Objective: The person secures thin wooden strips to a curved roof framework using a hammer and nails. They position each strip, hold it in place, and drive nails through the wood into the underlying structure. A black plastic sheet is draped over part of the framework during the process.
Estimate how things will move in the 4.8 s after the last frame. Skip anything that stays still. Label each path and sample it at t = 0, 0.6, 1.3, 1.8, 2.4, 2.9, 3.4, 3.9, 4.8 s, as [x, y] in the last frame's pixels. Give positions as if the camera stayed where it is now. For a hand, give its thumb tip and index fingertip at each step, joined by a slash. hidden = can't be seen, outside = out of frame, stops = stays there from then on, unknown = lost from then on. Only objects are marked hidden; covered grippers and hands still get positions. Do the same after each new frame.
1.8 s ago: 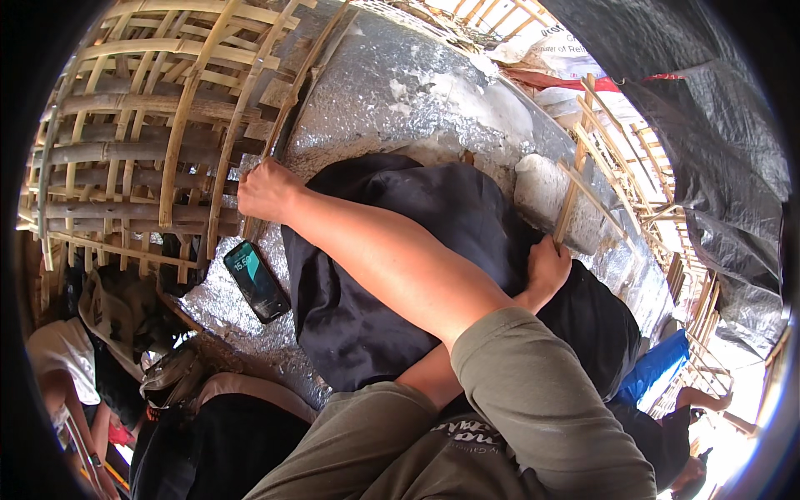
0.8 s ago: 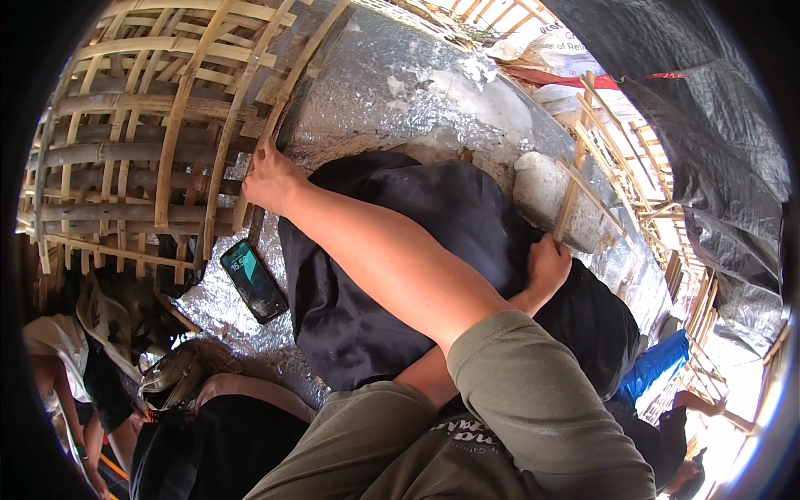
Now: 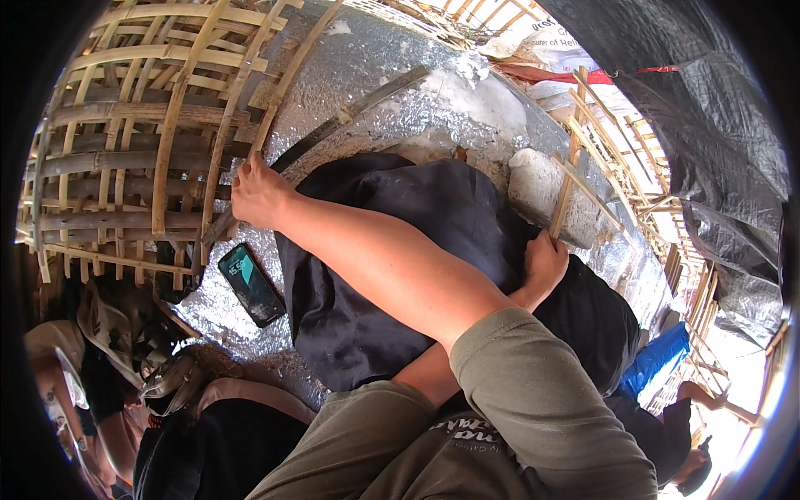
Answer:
dark bamboo strip: [312, 136] [261, 97] [583, 44] [580, 67] [579, 73] [588, 77] [750, 209] [613, 204] [599, 229]
left hand: [561, 239]/[553, 240] [560, 241]/[554, 241] [555, 236]/[547, 237] [554, 236]/[544, 237] [554, 235]/[545, 236] [554, 235]/[545, 237] [552, 235]/[541, 235] [545, 229]/[533, 227] [536, 223]/[522, 226]
right hand: [249, 202]/[252, 192] [206, 131]/[198, 108] [639, 50]/[629, 33] [641, 81]/[632, 66] [644, 89]/[634, 75] [655, 94]/[647, 87] unknown

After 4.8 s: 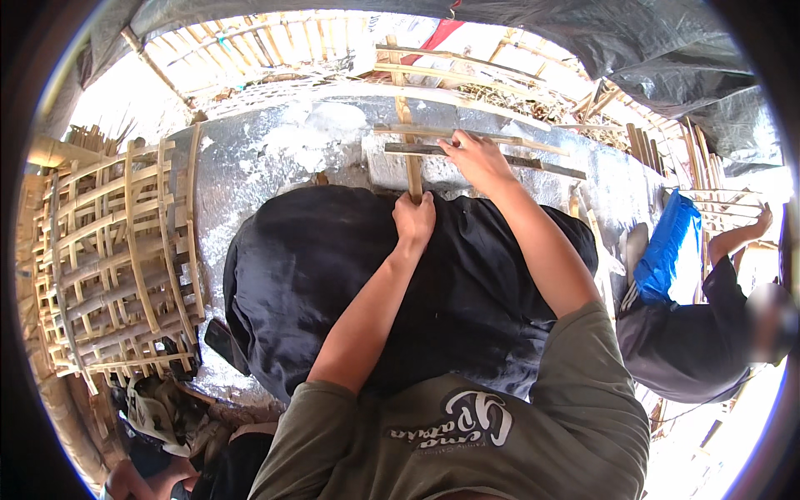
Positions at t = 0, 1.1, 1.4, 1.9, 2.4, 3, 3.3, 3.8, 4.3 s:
left hand: [425, 191]/[420, 201] [425, 192]/[421, 202] [426, 194]/[421, 201] [421, 193]/[398, 188] [406, 195]/[385, 179] [421, 195]/[405, 156] stops
right hand: [448, 160]/[441, 143] [441, 168]/[433, 152] [441, 168]/[433, 151] [435, 166]/[429, 153] stops

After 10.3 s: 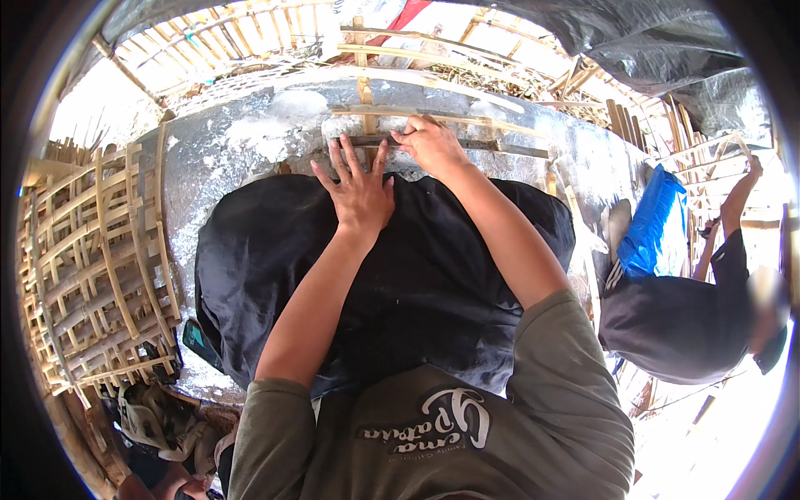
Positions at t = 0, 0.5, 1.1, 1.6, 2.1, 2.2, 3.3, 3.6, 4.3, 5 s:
right hand: [399, 149]/[395, 139] [395, 142]/[409, 140] [405, 148]/[394, 139] [409, 156]/[397, 134] [406, 170]/[402, 114] [407, 166]/[405, 114] [562, 177]/[562, 171] [556, 170]/[555, 164] stops

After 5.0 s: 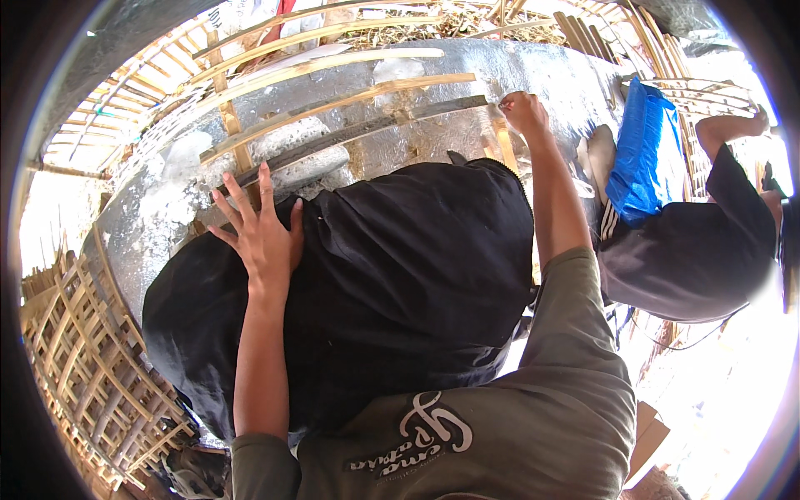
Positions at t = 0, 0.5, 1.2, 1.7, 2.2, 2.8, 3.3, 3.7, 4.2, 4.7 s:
small metal nail: hidden hidden [528, 103] [524, 88] [440, 42] [385, 113] [383, 115] [382, 115] [282, 141] [266, 144]
right hand: [504, 108]/[502, 103] [506, 105]/[508, 103] [528, 101]/[529, 102] [532, 82]/[530, 81] [445, 49]/[440, 44] [394, 128]/[396, 123] [397, 130]/[401, 127] [389, 124]/[392, 117] [282, 148]/[285, 139] [265, 153]/[264, 144]

